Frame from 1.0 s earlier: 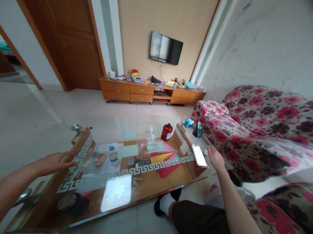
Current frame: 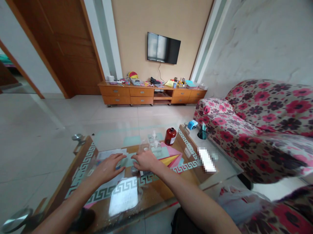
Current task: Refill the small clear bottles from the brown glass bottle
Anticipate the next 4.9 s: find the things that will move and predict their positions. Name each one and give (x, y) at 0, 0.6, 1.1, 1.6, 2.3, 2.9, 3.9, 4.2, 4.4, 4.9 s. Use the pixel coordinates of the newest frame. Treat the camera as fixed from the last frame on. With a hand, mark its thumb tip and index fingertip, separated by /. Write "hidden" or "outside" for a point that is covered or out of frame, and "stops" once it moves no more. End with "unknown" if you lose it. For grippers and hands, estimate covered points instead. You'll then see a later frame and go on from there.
right hand: (134, 164)/(134, 159) (194, 151)/(190, 146) (208, 153)/(211, 149) (206, 155)/(208, 149) (206, 155)/(209, 149) (207, 154)/(208, 149) (206, 149)/(208, 149) (205, 152)/(208, 149) (205, 154)/(208, 149) unknown

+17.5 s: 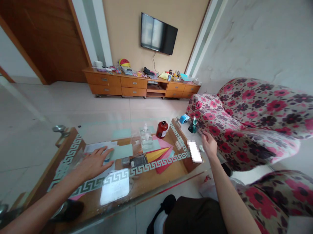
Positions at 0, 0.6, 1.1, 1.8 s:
left hand: (113, 160)/(113, 149) (108, 163)/(109, 151) (106, 155)/(109, 149) (123, 148)/(123, 145)
right hand: (204, 136)/(204, 133) (146, 122)/(147, 114) (151, 122)/(152, 118) (146, 135)/(148, 130)

